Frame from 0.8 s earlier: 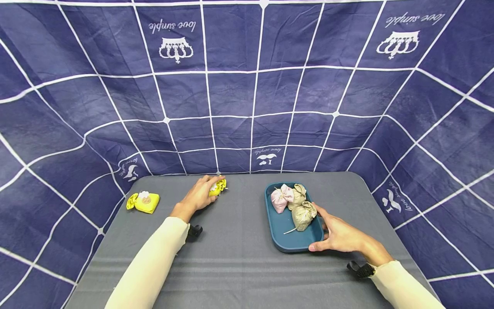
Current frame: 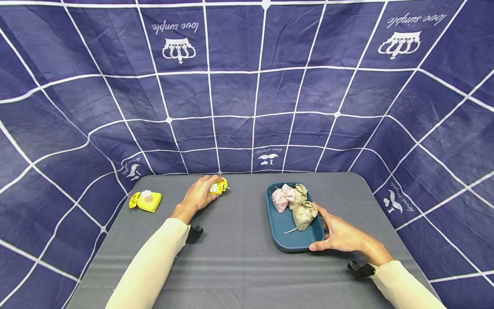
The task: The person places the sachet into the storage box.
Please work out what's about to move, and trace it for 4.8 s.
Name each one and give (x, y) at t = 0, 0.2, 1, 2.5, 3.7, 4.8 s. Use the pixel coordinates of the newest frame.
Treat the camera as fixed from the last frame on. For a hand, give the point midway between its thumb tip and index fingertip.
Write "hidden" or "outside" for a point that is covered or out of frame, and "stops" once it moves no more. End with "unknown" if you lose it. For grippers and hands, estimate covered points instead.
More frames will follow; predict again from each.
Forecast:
yellow sachet with white flower: (218, 187) (219, 187) (223, 187) (239, 191) (262, 197) (285, 203)
left hand: (216, 189) (216, 189) (222, 190) (241, 192) (266, 199) (291, 204)

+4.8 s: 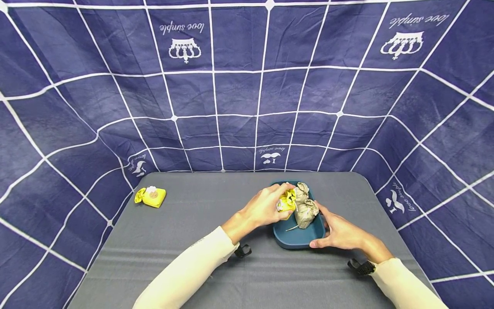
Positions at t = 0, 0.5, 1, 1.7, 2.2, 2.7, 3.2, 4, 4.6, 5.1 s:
yellow sachet with white flower: (286, 201) (289, 203) (289, 216) stops
left hand: (292, 202) (295, 203) (294, 206) (264, 198) (237, 194) (209, 190) (181, 188) (158, 198) stops

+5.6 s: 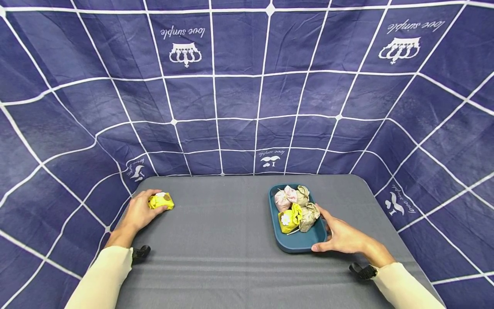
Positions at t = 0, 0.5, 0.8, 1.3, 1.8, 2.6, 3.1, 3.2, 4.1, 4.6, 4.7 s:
yellow sachet with white flower: (161, 202) (165, 200) (169, 197) (176, 196) (185, 197) (197, 202) (206, 206) (209, 208) (233, 216) (246, 218) (249, 218)
left hand: (157, 201) (161, 199) (165, 196) (172, 194) (181, 194) (193, 200) (203, 205) (205, 206) (229, 215) (241, 218) (245, 218)

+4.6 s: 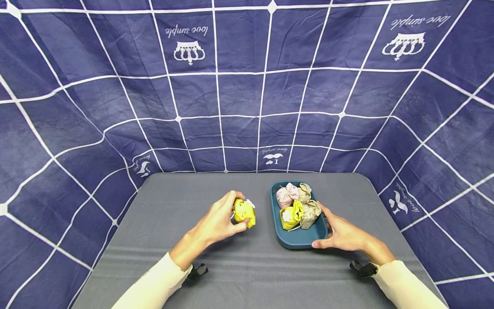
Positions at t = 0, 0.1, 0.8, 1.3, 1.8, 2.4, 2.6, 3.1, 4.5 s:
yellow sachet with white flower: (245, 212) (248, 212) (266, 216) (275, 218) (281, 220) (284, 221) (285, 221) (286, 225) (287, 232)
left hand: (242, 213) (246, 213) (266, 217) (275, 220) (282, 222) (285, 222) (287, 222) (288, 224) (270, 214)

